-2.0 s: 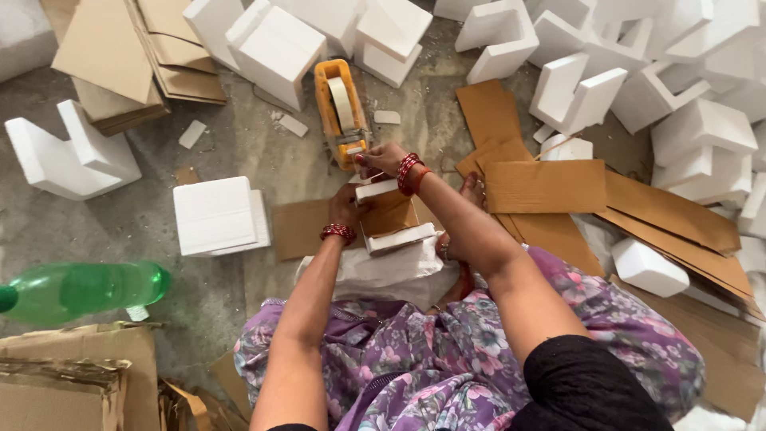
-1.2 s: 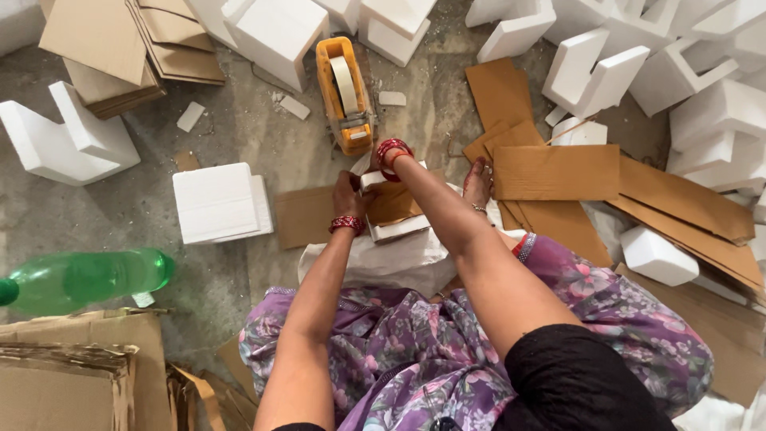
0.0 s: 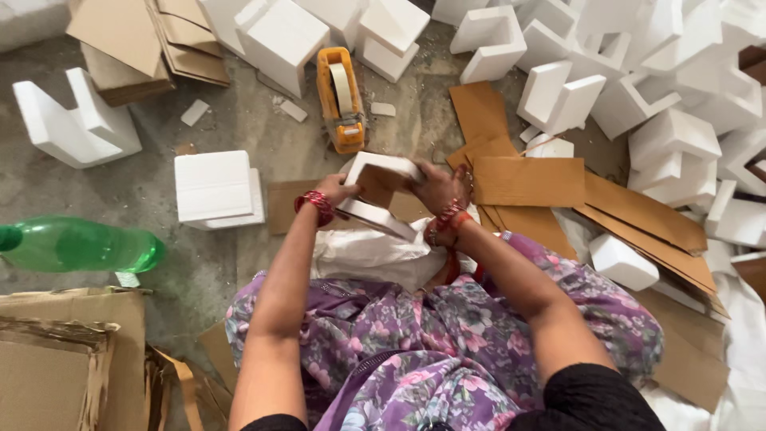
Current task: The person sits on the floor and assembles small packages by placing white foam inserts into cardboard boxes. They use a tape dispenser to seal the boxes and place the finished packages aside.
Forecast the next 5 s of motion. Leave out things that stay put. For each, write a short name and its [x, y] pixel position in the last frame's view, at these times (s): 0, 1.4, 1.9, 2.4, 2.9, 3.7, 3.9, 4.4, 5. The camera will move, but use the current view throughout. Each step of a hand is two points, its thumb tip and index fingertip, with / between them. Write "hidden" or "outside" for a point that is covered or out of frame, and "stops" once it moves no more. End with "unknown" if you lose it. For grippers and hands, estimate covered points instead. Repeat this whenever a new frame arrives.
cardboard-lined foam package: [381, 194] [386, 191] [384, 197] [380, 196] [380, 194] [384, 207] [385, 206] [390, 215] [395, 238]
left hand: [361, 190]/[359, 187] [368, 181]/[359, 164] [362, 189]/[356, 172] [361, 185]/[358, 169] [363, 191]/[356, 172] [362, 196]/[352, 177] [364, 197]/[354, 178] [371, 206]/[360, 186] [388, 256]/[387, 240]
right hand: [411, 188]/[418, 169] [394, 205]/[393, 199] [370, 192]/[367, 188] [369, 193]/[372, 183] [358, 194]/[355, 189] [357, 149]/[361, 159] [352, 137]/[353, 144] [356, 171]/[359, 174] [378, 218]/[383, 207]

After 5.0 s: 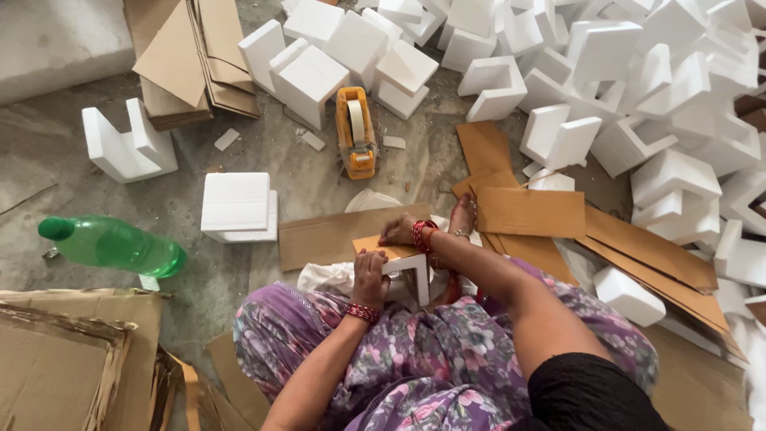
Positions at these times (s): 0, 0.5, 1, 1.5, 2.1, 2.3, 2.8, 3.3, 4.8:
cardboard-lined foam package: [395, 261] [405, 265] [406, 270] [397, 273] [429, 330] [444, 233] hidden hidden hidden
left hand: [387, 275]/[386, 259] [393, 278]/[396, 265] [394, 285]/[397, 271] [379, 259]/[369, 247] [344, 240]/[344, 239] [356, 244]/[353, 241] [393, 259]/[391, 257] [393, 267]/[391, 266] [413, 242]/[425, 201]
right hand: [380, 242]/[387, 234] [379, 221]/[383, 198] [403, 218]/[412, 199] [395, 253]/[389, 242] [426, 298]/[419, 279] [487, 259]/[487, 246] [713, 224]/[711, 221] [569, 178]/[571, 162] [546, 190]/[550, 183]

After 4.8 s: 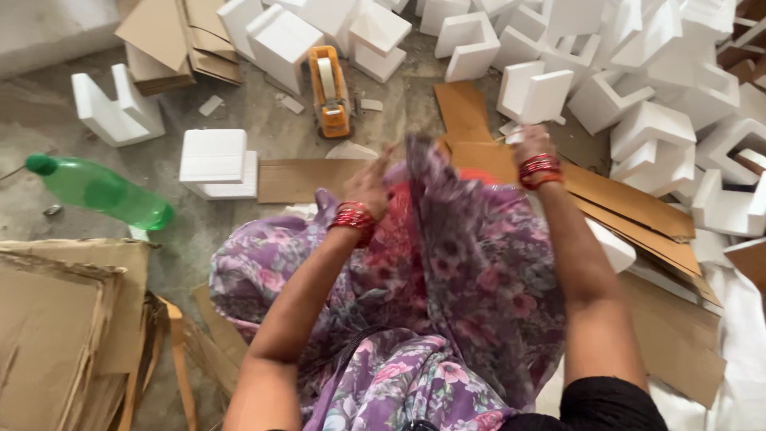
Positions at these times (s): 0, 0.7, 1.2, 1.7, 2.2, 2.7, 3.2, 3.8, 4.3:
left hand: [380, 181]/[389, 140] [331, 140]/[337, 128] [372, 220]/[360, 184] [392, 138]/[393, 134] [401, 189]/[383, 165] [367, 230]/[356, 223] [377, 277]/[369, 275] [371, 253]/[362, 256] [329, 201]/[322, 203]
right hand: [520, 140]/[524, 134] [428, 145]/[429, 143] [398, 136]/[397, 132] [591, 240]/[570, 225] [482, 243]/[459, 230] [370, 187]/[380, 186] [340, 219]/[346, 219] [331, 207]/[334, 211] [391, 50]/[414, 51]

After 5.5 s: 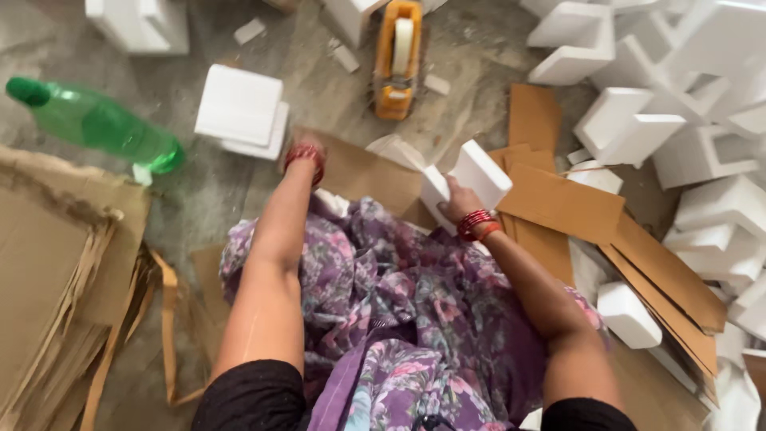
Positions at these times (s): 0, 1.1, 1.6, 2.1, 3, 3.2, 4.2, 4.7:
white U-shaped foam insert: [467, 186] [508, 143] [425, 167] [413, 171] [408, 183] [406, 179] [435, 187] [394, 182]
long tan cardboard strip: [365, 177] [383, 154] [379, 178] [448, 177] [447, 189] [435, 181] [432, 137] [398, 211]
left hand: [330, 170]/[319, 149] [314, 146]/[307, 146] [329, 170]/[324, 163] [384, 166]/[383, 159] [392, 185]/[372, 163] [391, 191]/[369, 167] [413, 223]/[443, 163] [379, 212]/[399, 152]
right hand: [440, 204]/[448, 175] [488, 150]/[506, 134] [394, 166]/[412, 153] [385, 163]/[385, 162] [442, 176]/[442, 180] [420, 186]/[436, 165] [451, 171]/[447, 141] [399, 166]/[392, 140]

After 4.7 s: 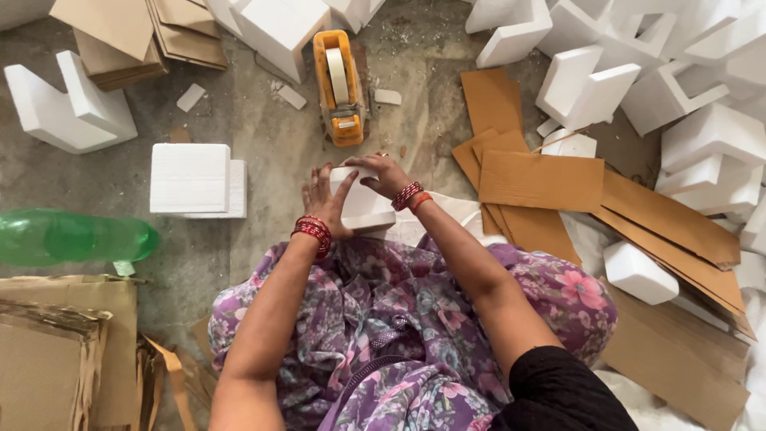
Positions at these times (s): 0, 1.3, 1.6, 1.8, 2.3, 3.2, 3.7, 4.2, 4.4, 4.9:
white U-shaped foam insert: [361, 199] [366, 189] [362, 191] [342, 202] [337, 199] [364, 221] [366, 203] stops
orange-brown cardboard sheet: [541, 181] [544, 186] [494, 108] [389, 171] [373, 179] [364, 177] [364, 191] stops
left hand: [353, 233]/[356, 169] [355, 234]/[362, 171] [353, 235]/[357, 171] [353, 227]/[349, 185] [346, 210]/[345, 177] [345, 185]/[338, 167] [350, 185]/[344, 168] [357, 178]/[353, 156] [360, 178]/[351, 161] [363, 180]/[349, 164]
right hand: [361, 181]/[348, 159] [542, 184]/[549, 169] [476, 129]/[474, 116] [387, 175]/[388, 163] [379, 181]/[380, 172] [375, 203]/[378, 198] [367, 195]/[369, 192] [378, 199]/[389, 194] [379, 201]/[393, 201] [382, 187]/[378, 147]

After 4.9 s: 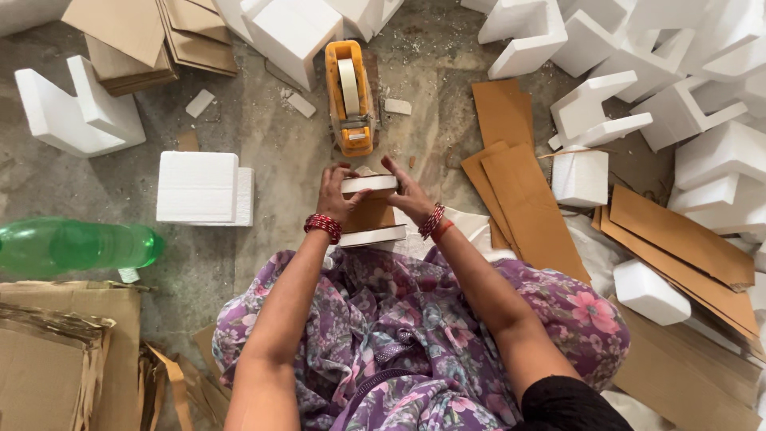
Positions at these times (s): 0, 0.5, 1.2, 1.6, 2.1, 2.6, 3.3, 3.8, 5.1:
left hand: [370, 191]/[355, 174] [362, 192]/[360, 170] [368, 192]/[367, 172] [359, 192]/[370, 176] [358, 198]/[368, 180] [366, 197]/[363, 179] [368, 198]/[360, 180] [367, 201]/[362, 178] [365, 204]/[370, 185]
right hand: [388, 198]/[385, 157] [381, 188]/[374, 170] [359, 116]/[366, 127] [392, 209]/[393, 211] [381, 203]/[389, 195] [381, 194]/[386, 175] [365, 143]/[362, 144] [362, 172]/[369, 176] [399, 178]/[393, 170]

